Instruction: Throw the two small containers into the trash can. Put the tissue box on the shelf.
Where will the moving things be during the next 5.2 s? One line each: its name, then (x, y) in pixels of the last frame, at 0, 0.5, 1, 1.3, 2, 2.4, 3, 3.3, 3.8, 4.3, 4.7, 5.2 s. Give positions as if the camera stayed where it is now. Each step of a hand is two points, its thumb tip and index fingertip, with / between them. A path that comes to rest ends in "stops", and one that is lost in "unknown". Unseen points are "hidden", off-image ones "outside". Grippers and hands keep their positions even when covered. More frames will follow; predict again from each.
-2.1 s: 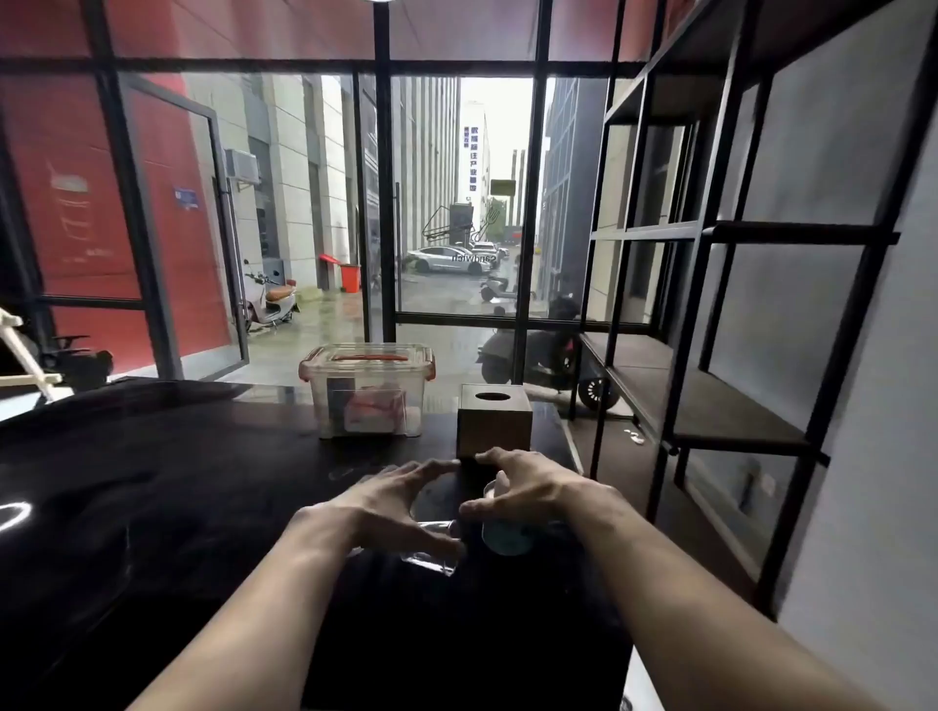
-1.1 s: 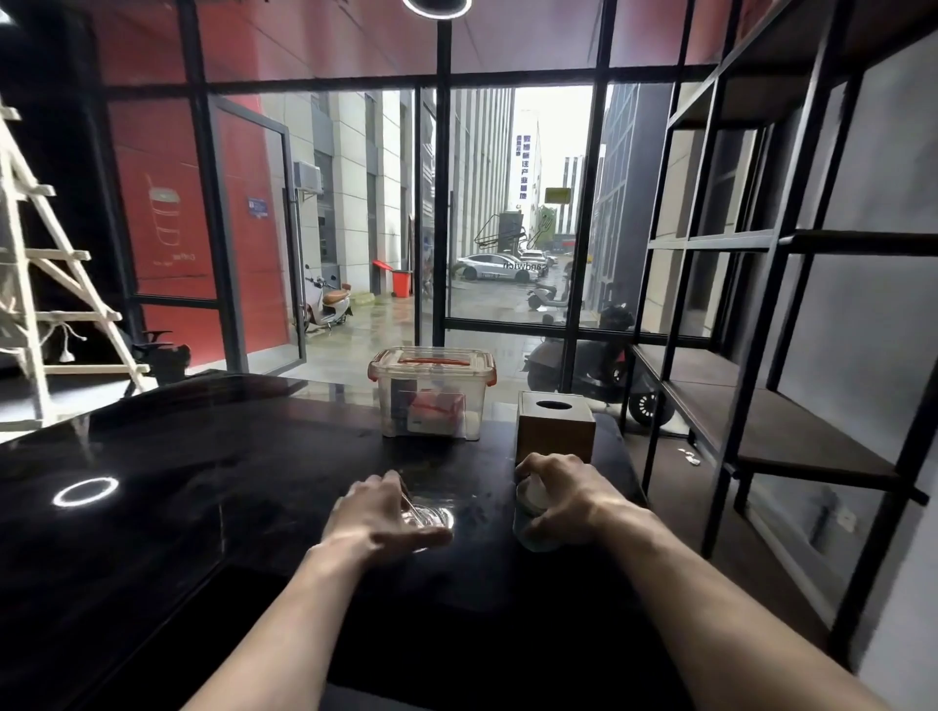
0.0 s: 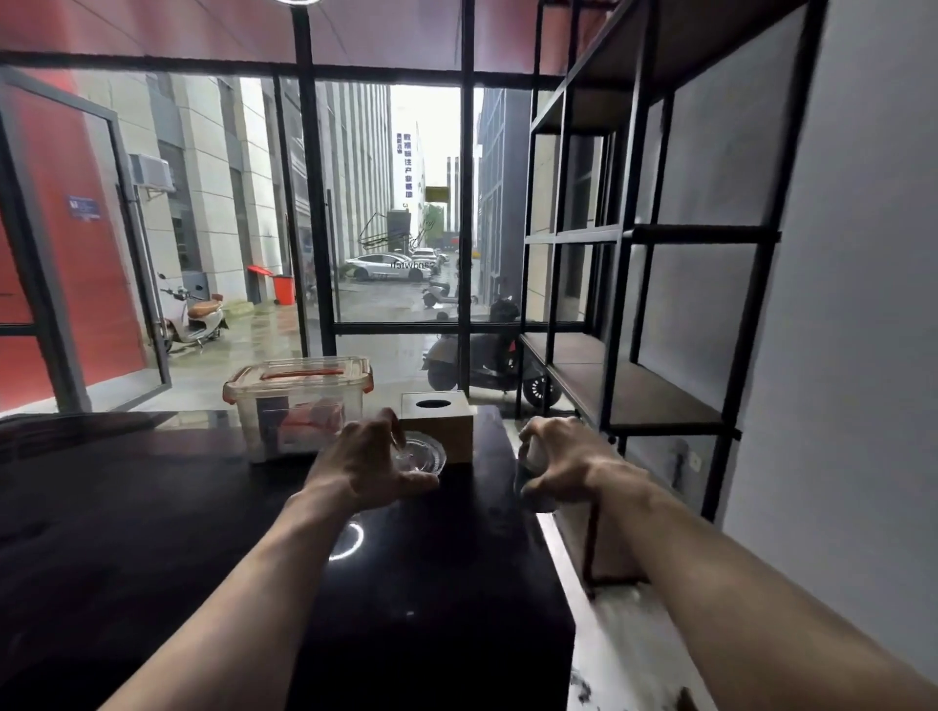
clear plastic cup: (415, 456) (627, 453) (652, 474) (616, 492) (567, 622) outside outside outside hidden hidden hidden hidden
small container with white cap: (535, 468) (714, 470) (708, 482) (658, 494) (601, 614) outside outside hidden hidden hidden hidden hidden
left hand: (438, 483)/(403, 442) (642, 480)/(602, 439) (670, 496)/(631, 467) (637, 508)/(602, 487) (586, 637)/(555, 626) outside outside outside (601, 656)/(551, 625) (634, 537)/(589, 502) (622, 429)/(587, 396) (504, 376)/(447, 353)
right hand: (530, 493)/(524, 447) (710, 499)/(693, 456) (703, 507)/(688, 471) (656, 513)/(643, 481) (602, 630)/(585, 603) outside outside outside (599, 661)/(581, 634) (624, 529)/(609, 503) (614, 436)/(599, 411) (498, 394)/(485, 367)

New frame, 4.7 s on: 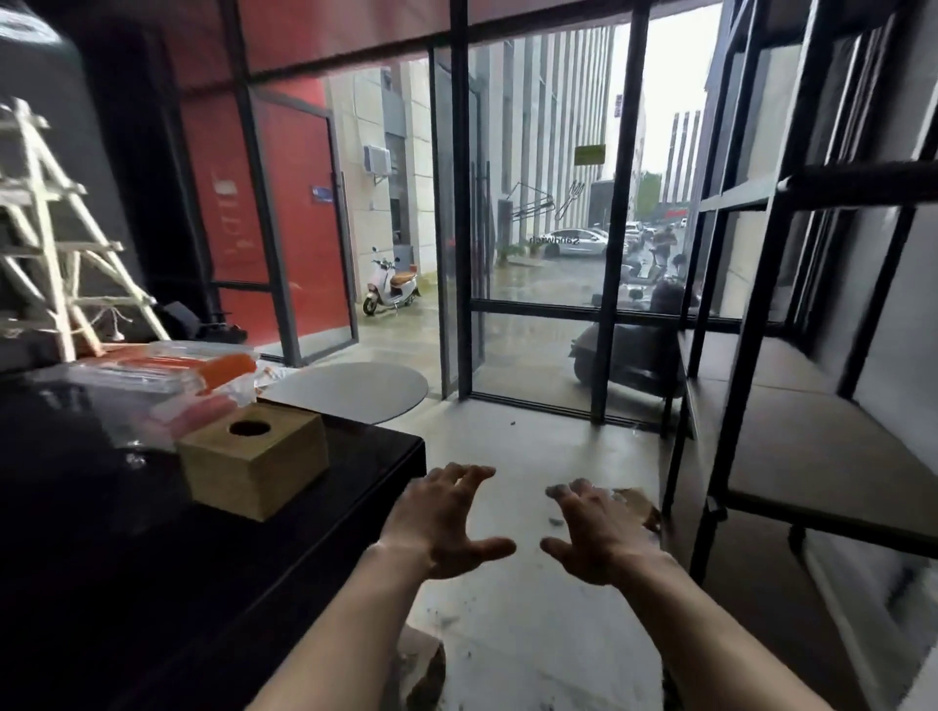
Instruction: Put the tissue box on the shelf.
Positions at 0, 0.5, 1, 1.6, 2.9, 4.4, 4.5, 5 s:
wooden tissue box: (255, 459) (255, 459) (246, 458) (369, 423) (609, 352) (788, 371) (787, 382) (750, 436)
left hand: (515, 541)/(496, 461) (243, 415)/(205, 365) (194, 417)/(186, 414) (342, 406)/(338, 395) (600, 329)/(590, 330) (783, 350)/(789, 350) (783, 362)/(790, 360) (745, 415)/(753, 414)
right hand: (541, 539)/(548, 485) (306, 433)/(331, 386) (269, 422)/(303, 436) (381, 386)/(412, 384) (619, 328)/(635, 332) (797, 350)/(823, 363) (795, 361)/(820, 374) (760, 421)/(784, 437)

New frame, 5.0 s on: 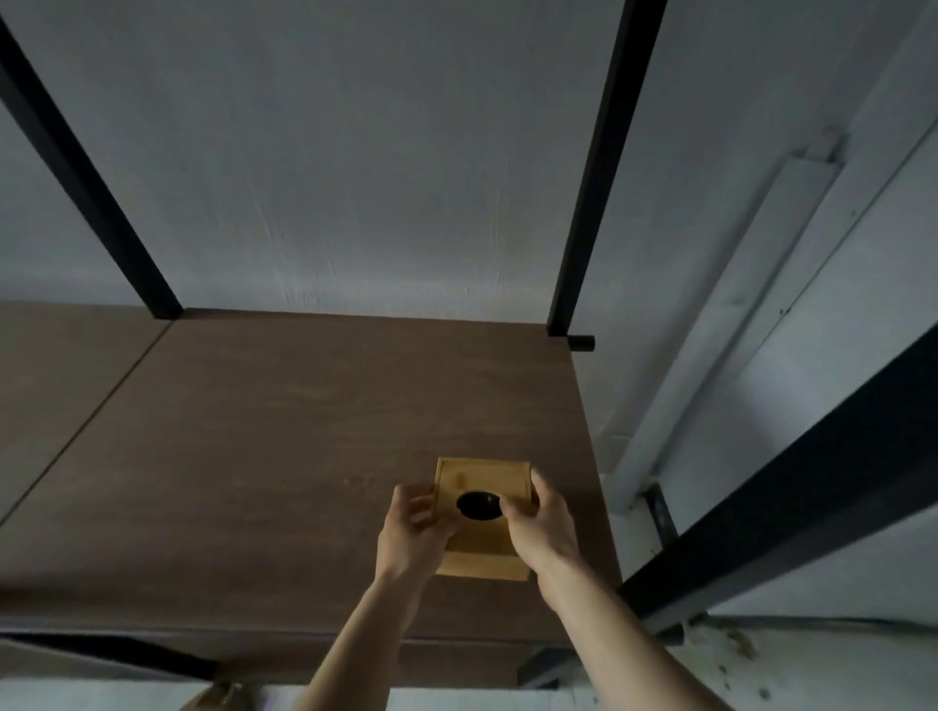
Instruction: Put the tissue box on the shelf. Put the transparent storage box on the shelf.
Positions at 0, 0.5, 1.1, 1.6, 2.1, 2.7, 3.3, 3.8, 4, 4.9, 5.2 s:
wooden tissue box: (482, 517) (484, 538) (485, 549) stops
left hand: (458, 514)/(437, 493) (461, 526)/(441, 512) (488, 620)/(449, 500) outside unknown
right hand: (504, 491)/(536, 461) (502, 511)/(535, 479) (475, 586)/(496, 501) outside unknown

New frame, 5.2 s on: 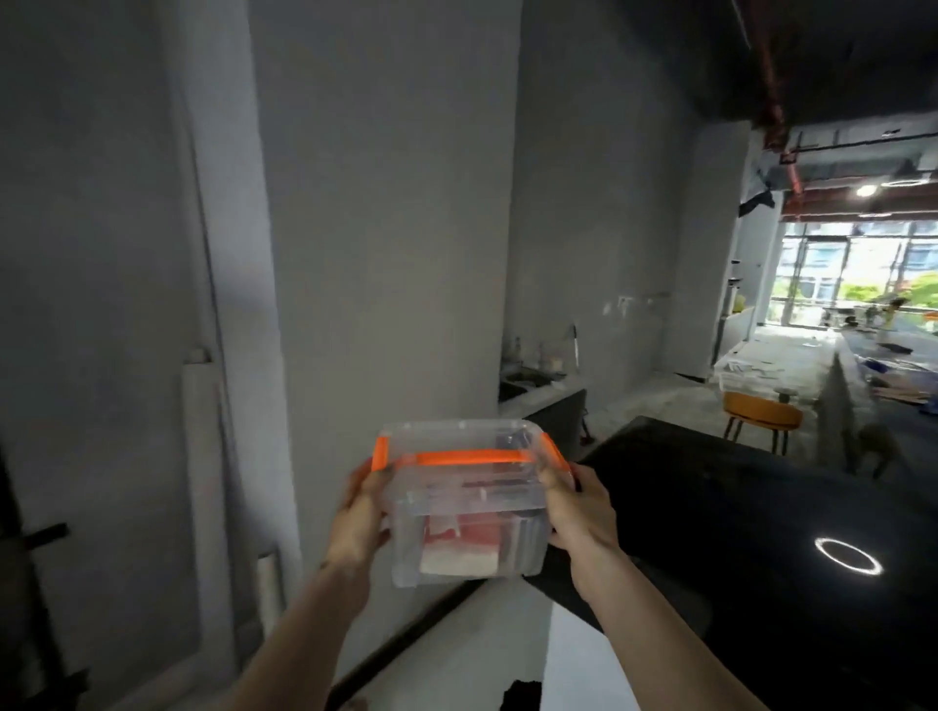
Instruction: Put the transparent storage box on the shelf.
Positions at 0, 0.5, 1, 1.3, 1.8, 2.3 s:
transparent storage box with orange handle: (466, 500) outside outside outside outside outside
left hand: (387, 466)/(388, 458) outside unknown
right hand: (534, 453)/(549, 462) outside outside outside outside outside

